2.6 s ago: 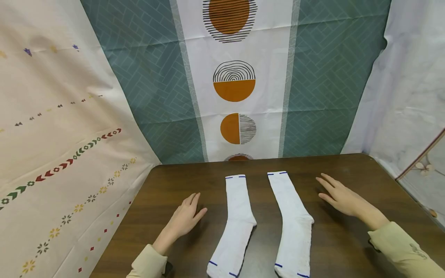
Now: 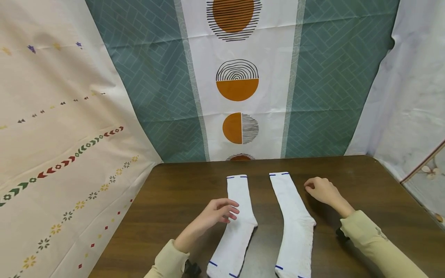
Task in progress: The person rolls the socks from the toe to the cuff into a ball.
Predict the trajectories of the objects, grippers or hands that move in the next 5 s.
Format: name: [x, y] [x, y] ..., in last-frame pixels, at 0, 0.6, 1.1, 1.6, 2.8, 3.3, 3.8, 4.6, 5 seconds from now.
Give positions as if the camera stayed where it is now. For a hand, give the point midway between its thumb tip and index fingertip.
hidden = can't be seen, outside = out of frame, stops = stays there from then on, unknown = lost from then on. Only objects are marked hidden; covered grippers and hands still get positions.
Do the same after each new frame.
white sock with blue stripes: [297, 222] [297, 222] [297, 222] [297, 222] [296, 222] [297, 221] [292, 218] [287, 217] [284, 216]
left hand: [234, 207] [244, 219] [255, 223] [263, 229] [279, 258] [280, 260] [276, 257] [269, 252] [266, 250]
right hand: [305, 188] [299, 189] [295, 185] [293, 186] [291, 192] [290, 191] [287, 183] [284, 176] [282, 175]

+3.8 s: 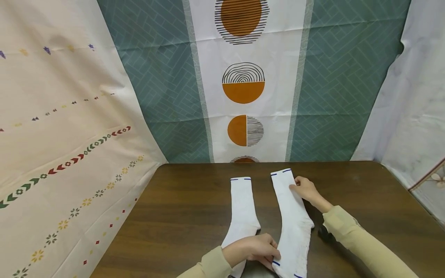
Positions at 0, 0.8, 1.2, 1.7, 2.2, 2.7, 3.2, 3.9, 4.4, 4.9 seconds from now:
white sock with blue stripes: [296, 222] [291, 221] [288, 220] [284, 220] [280, 218] [275, 219] [268, 220] [253, 222] [244, 222] [241, 224]
left hand: [279, 261] [272, 255] [269, 253] [265, 253] [261, 253] [256, 255] [250, 260] [232, 260] [219, 264] [211, 268]
right hand: [291, 187] [289, 179] [286, 179] [283, 178] [278, 177] [274, 178] [266, 178] [253, 179] [245, 182] [243, 185]

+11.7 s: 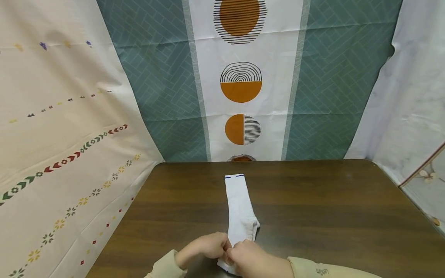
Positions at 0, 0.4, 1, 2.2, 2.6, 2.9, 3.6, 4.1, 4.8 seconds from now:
white sock with blue stripes: [242, 222] [242, 221] [242, 220] [242, 218] [241, 217] [240, 215] [240, 214] [240, 210] [238, 207]
white sock with blue stripes: [243, 224] [242, 223] [242, 222] [242, 220] [242, 219] [240, 217] [240, 214] [240, 212] [238, 209]
left hand: [226, 262] [227, 254] [232, 265] [230, 256] [233, 251] [235, 245] [234, 246] [236, 239] [238, 227]
right hand: [234, 267] [236, 264] [241, 261] [241, 257] [243, 251] [244, 247] [244, 239] [244, 243] [248, 231]

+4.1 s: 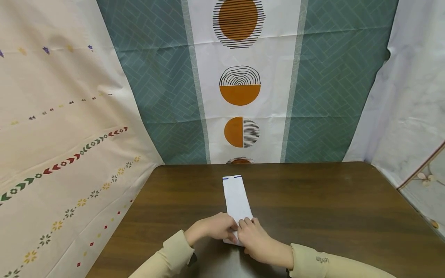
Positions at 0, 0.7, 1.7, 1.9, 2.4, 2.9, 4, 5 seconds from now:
white sock with blue stripes: [238, 212] [236, 209] [236, 206] [236, 205] [237, 205] [237, 203] [234, 199] [239, 201]
white sock with blue stripes: [238, 214] [236, 211] [235, 208] [236, 207] [237, 207] [237, 205] [233, 200] [239, 203]
left hand: [234, 241] [237, 229] [235, 229] [236, 226] [235, 218] [238, 221] [233, 212] [233, 212]
right hand: [242, 245] [247, 233] [245, 233] [245, 231] [243, 222] [244, 214] [243, 211] [242, 209]

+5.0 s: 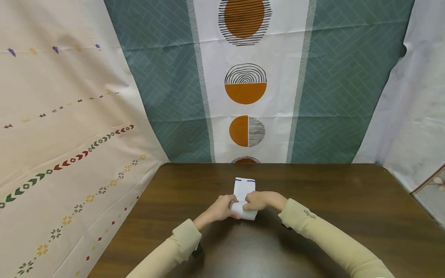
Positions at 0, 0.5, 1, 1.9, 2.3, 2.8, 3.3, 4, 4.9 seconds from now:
white sock with blue stripes: [243, 201] [241, 199] [242, 198] [244, 196] [242, 195] [242, 195] [242, 193] [248, 190] [251, 186]
white sock with blue stripes: [243, 202] [241, 200] [242, 199] [244, 197] [242, 196] [242, 196] [242, 193] [248, 190] [251, 186]
left hand: [237, 212] [237, 211] [237, 208] [242, 202] [241, 202] [244, 200] [241, 196] [240, 194] [243, 187]
right hand: [246, 208] [244, 204] [248, 207] [247, 199] [245, 199] [248, 199] [247, 196] [244, 189] [246, 179]

